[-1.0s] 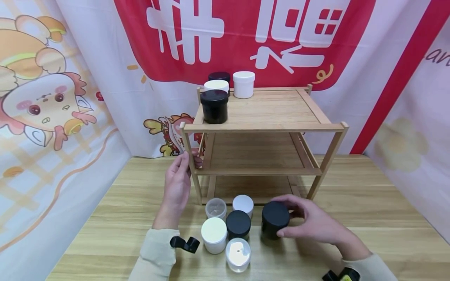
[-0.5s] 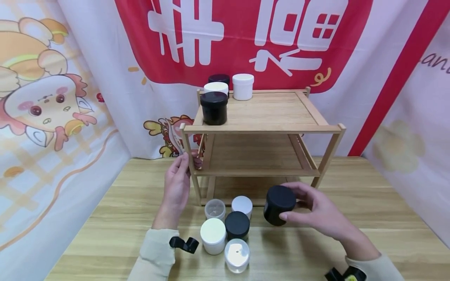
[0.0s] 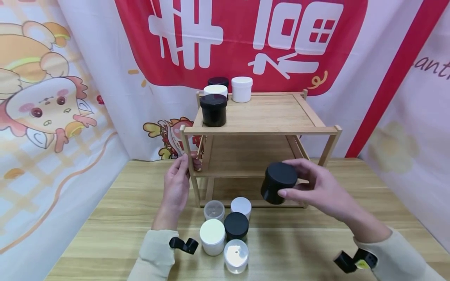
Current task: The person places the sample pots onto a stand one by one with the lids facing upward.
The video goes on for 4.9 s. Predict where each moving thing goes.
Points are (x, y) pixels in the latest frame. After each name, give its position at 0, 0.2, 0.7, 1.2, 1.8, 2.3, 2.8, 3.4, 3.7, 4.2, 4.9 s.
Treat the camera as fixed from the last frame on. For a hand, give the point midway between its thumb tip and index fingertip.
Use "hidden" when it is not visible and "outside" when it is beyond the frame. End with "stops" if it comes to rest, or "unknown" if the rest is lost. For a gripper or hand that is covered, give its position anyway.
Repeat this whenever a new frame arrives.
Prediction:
large black pot: (278, 183) (279, 172) (277, 161) (272, 156) (269, 135) (263, 108) (250, 100) (244, 91) (244, 91) (241, 94) (240, 95)
right hand: (277, 176) (278, 166) (274, 154) (270, 151) (268, 127) (262, 101) (248, 90) (241, 82) (242, 82) (239, 87) (238, 88)

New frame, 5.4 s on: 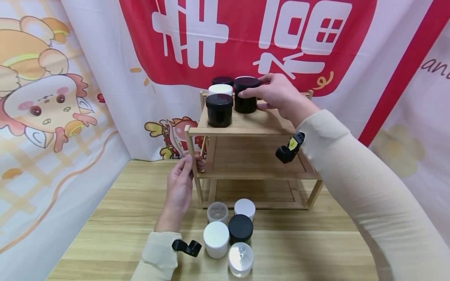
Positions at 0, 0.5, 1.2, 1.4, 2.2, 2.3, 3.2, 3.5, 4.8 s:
right hand: (245, 87) (249, 90) (249, 93) (254, 93) (293, 110) (296, 114) (282, 171) (271, 183) (247, 204)

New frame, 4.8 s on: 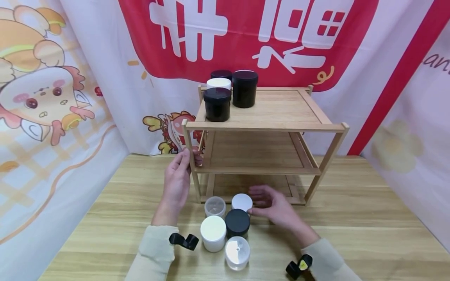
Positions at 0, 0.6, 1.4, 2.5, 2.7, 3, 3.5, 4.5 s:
white pot: (242, 204) (241, 204) (242, 205) (247, 200) (251, 196) (254, 192) (258, 183) (265, 159)
right hand: (245, 199) (242, 203) (240, 204) (246, 198) (250, 194) (252, 189) (256, 179) (265, 155)

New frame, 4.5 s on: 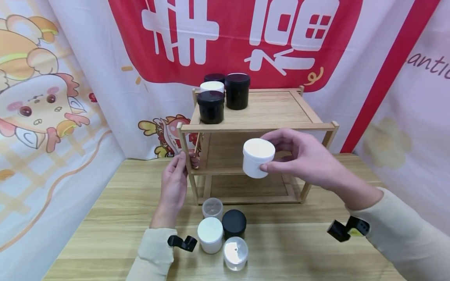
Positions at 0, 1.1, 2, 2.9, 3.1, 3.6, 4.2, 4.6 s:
white pot: (257, 158) (263, 119) (245, 109) (239, 106) stops
right hand: (258, 154) (264, 112) (246, 102) (241, 100) (240, 101) (239, 101) (247, 94) (265, 112)

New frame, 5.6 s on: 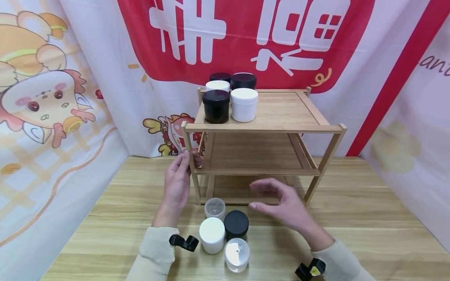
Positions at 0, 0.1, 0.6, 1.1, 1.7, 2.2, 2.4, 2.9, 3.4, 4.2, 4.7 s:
small black pot: (236, 225) (236, 225) (236, 225) (236, 224) (236, 224) (235, 224) (236, 224) (235, 224) (235, 223) (250, 205) (267, 190)
right hand: (248, 195) (245, 200) (237, 213) (233, 220) (232, 221) (232, 221) (232, 222) (232, 221) (232, 222) (248, 199) (266, 183)

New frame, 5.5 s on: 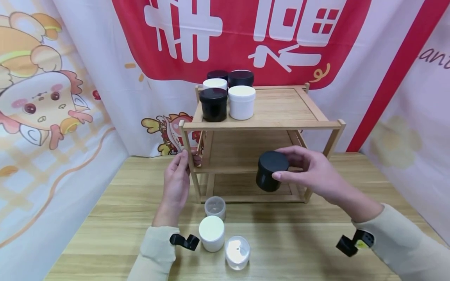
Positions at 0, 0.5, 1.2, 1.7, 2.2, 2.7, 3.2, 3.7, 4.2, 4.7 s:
small black pot: (271, 171) (274, 167) (284, 135) (281, 113) (230, 239) (244, 238) (256, 234) (257, 240) (257, 240) (256, 207)
right hand: (271, 163) (272, 159) (285, 124) (282, 95) (220, 247) (228, 243) (251, 231) (245, 236) (244, 237) (251, 206)

